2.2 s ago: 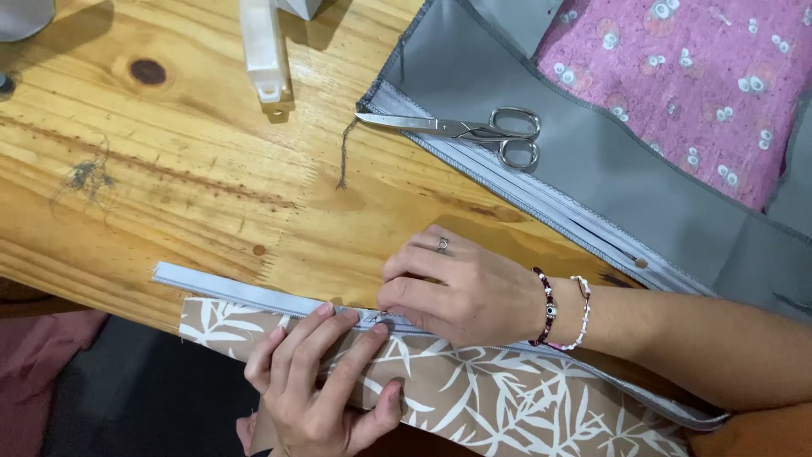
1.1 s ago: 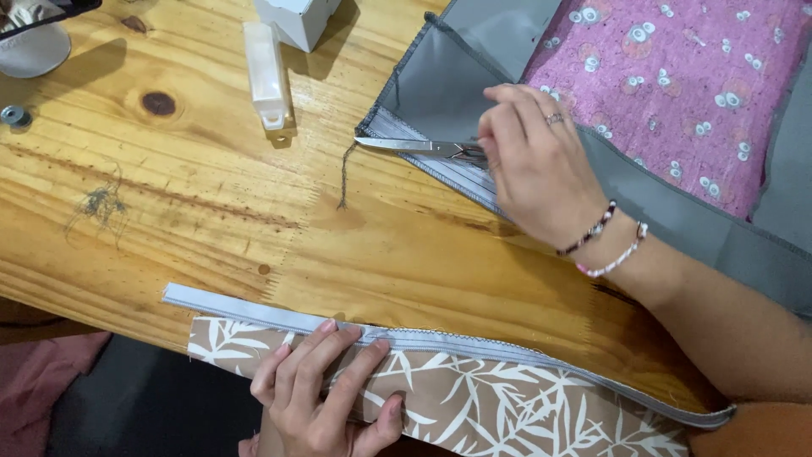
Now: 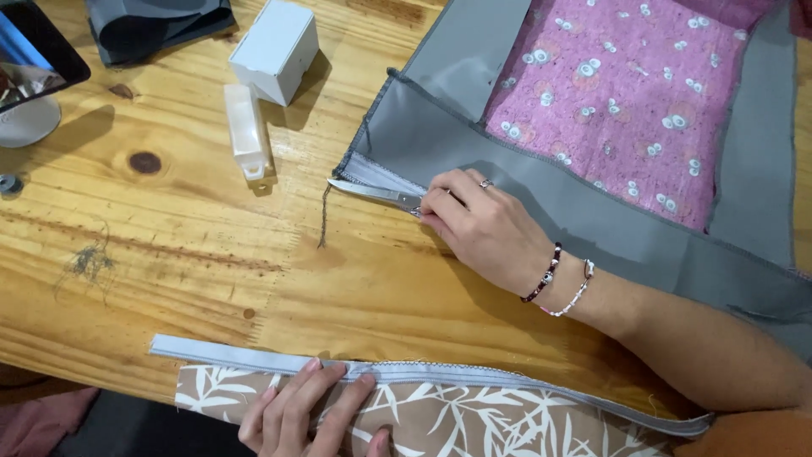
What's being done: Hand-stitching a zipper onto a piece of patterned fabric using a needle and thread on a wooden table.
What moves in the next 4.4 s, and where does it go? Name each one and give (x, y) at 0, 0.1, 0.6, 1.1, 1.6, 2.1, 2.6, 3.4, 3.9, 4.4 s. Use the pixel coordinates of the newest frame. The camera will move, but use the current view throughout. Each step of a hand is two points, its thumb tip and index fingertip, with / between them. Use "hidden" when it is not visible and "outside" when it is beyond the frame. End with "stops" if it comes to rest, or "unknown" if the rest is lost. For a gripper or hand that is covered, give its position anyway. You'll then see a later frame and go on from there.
tan leaf-patterned fabric with zipper: (444, 413) (444, 410) (423, 419) (415, 417) (416, 411) (421, 410) stops
right hand: (425, 209)/(436, 210) (406, 249)/(412, 240) (385, 341)/(367, 351) (375, 345)/(364, 348) (376, 332)/(367, 344) (374, 337)/(363, 343) (370, 322)/(361, 339) stops

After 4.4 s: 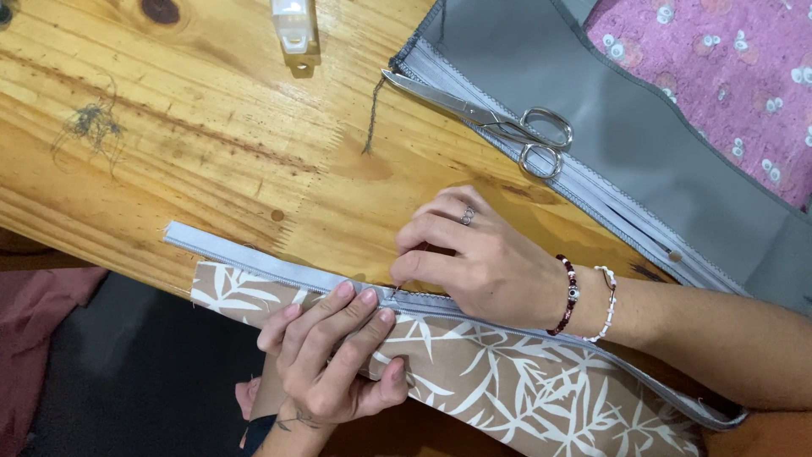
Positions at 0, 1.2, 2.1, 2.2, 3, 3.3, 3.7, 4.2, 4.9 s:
small red and cream seam ripper: (400, 286) (399, 288) (413, 300) (411, 298) (402, 297) (409, 301) (435, 306) (455, 298) (479, 287)
left hand: (399, 357)/(392, 316) (400, 360)/(393, 318) (400, 355)/(385, 324) (402, 353)/(384, 323) (402, 355)/(383, 324) (403, 352)/(386, 325) (403, 350)/(386, 323) (388, 310)/(381, 260) (413, 331)/(400, 287)
right hand: (416, 254)/(400, 274) (414, 256)/(401, 277) (413, 261)/(411, 300) (402, 277)/(404, 295) (398, 279)/(399, 288) (411, 260)/(408, 296) (430, 292)/(429, 307) (425, 353)/(451, 294) (447, 337)/(480, 311)

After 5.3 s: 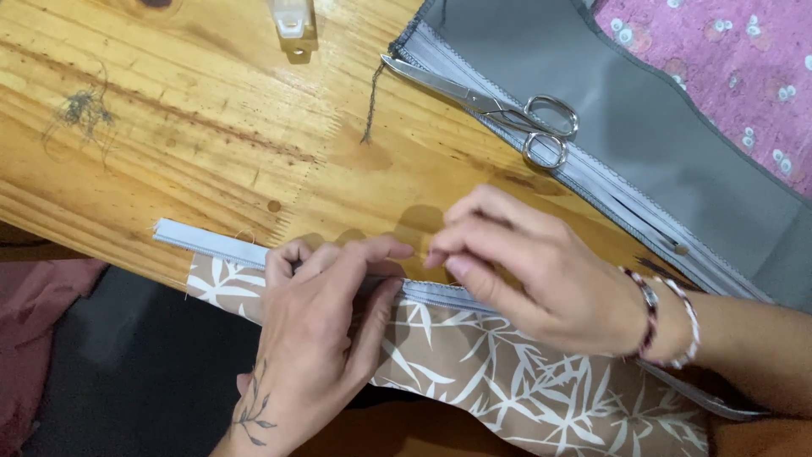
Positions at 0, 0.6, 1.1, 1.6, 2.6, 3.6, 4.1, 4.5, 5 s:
small red and cream seam ripper: (483, 289) (483, 303) hidden hidden hidden (492, 333) (477, 308) stops
left hand: (398, 283)/(407, 257) (392, 275)/(406, 263) (389, 278)/(397, 265) (390, 277)/(398, 261) (386, 274)/(397, 268) (404, 278)/(391, 275) stops
right hand: (455, 267)/(430, 258) (444, 296)/(453, 299) (452, 268)/(437, 270) (447, 270)/(437, 267) (450, 243)/(435, 285) (442, 313)/(457, 315) (431, 299)/(467, 309) (429, 291)/(463, 303) (435, 274)/(459, 285)

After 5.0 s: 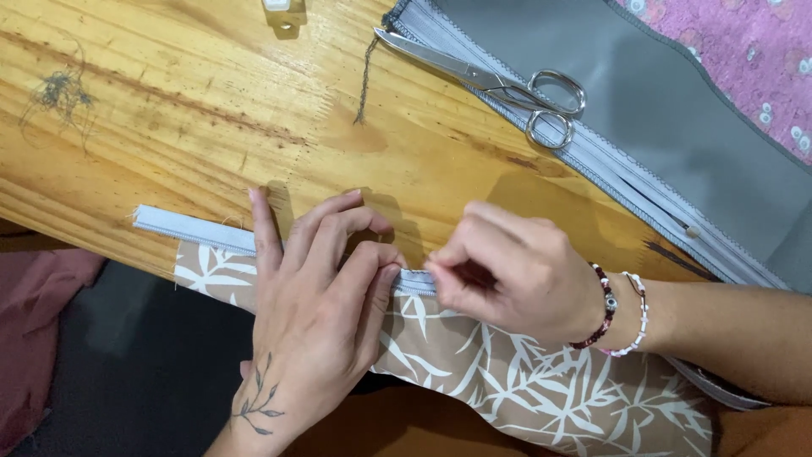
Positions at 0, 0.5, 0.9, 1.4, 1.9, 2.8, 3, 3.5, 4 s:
right hand: (432, 260)/(457, 271) (433, 277)/(461, 286) (431, 269)/(466, 283) (434, 256)/(462, 268) (457, 233)/(483, 256) (429, 273)/(459, 286) (434, 276)/(465, 286) (431, 275)/(459, 287) (434, 261)/(462, 276)

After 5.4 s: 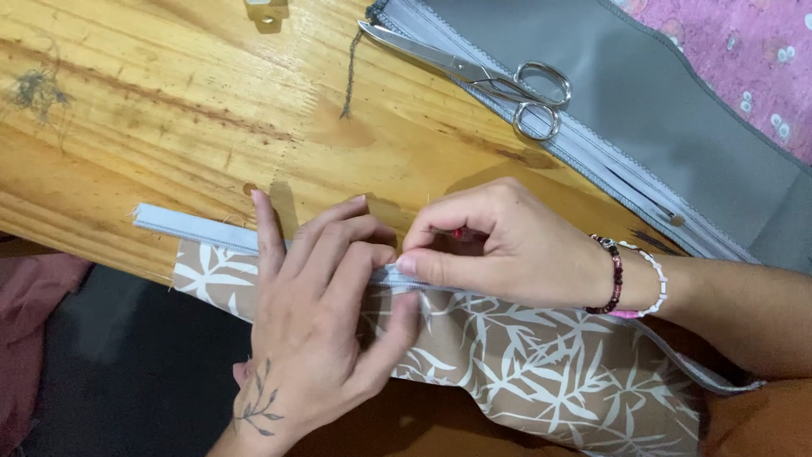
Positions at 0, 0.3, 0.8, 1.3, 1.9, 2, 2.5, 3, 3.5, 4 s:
small red and cream seam ripper: (457, 234) (466, 222) hidden hidden hidden (474, 178) hidden hidden hidden (431, 234)
left hand: (415, 291)/(397, 264) (413, 284)/(393, 271) (413, 283)/(390, 273) (416, 279)/(395, 270) (409, 284)/(391, 275) (411, 280)/(397, 266) (405, 288)/(382, 306) (382, 319)/(390, 311) (373, 315)/(387, 315) (382, 315)/(386, 314)
right hand: (398, 270)/(408, 285) (406, 255)/(411, 263) (433, 190)/(449, 214) (410, 251)/(428, 257) (422, 183)/(443, 200) (420, 184)/(438, 202) (455, 209)/(411, 185) (423, 258)/(410, 265) (421, 268)/(417, 286) (422, 240)/(417, 255)

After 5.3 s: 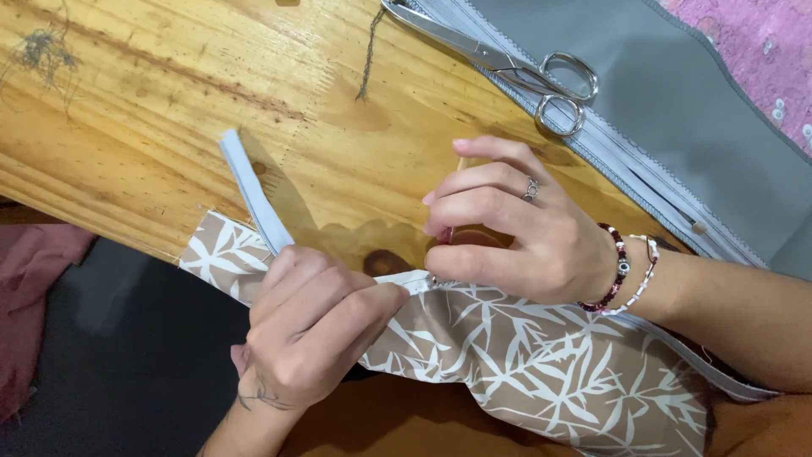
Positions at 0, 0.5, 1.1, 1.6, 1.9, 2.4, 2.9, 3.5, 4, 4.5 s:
tan leaf-patterned fabric with zipper: (457, 330) (459, 334) (459, 340) (459, 335) (460, 335) (461, 335) (461, 338) (463, 340) (462, 344) (466, 370)
small red and cream seam ripper: (452, 226) (446, 224) (444, 233) (444, 223) (442, 226) (445, 222) (443, 228) (437, 246) hidden hidden
left hand: (391, 290)/(393, 300) (403, 298)/(400, 299) (409, 297)/(389, 310) (414, 285)/(379, 316) (410, 298)/(394, 305) (410, 292)/(392, 306) (410, 300)/(409, 289) (414, 307)/(414, 292) (413, 295)/(401, 294) (420, 293)/(404, 288)
right hand: (441, 244)/(431, 258) (428, 254)/(431, 272) (430, 271)/(430, 284) (420, 251)/(427, 264) (421, 255)/(430, 272) (425, 242)/(429, 265) (425, 247)/(433, 275) (429, 281)/(419, 283) (448, 287)/(436, 293) (428, 337)/(436, 324)

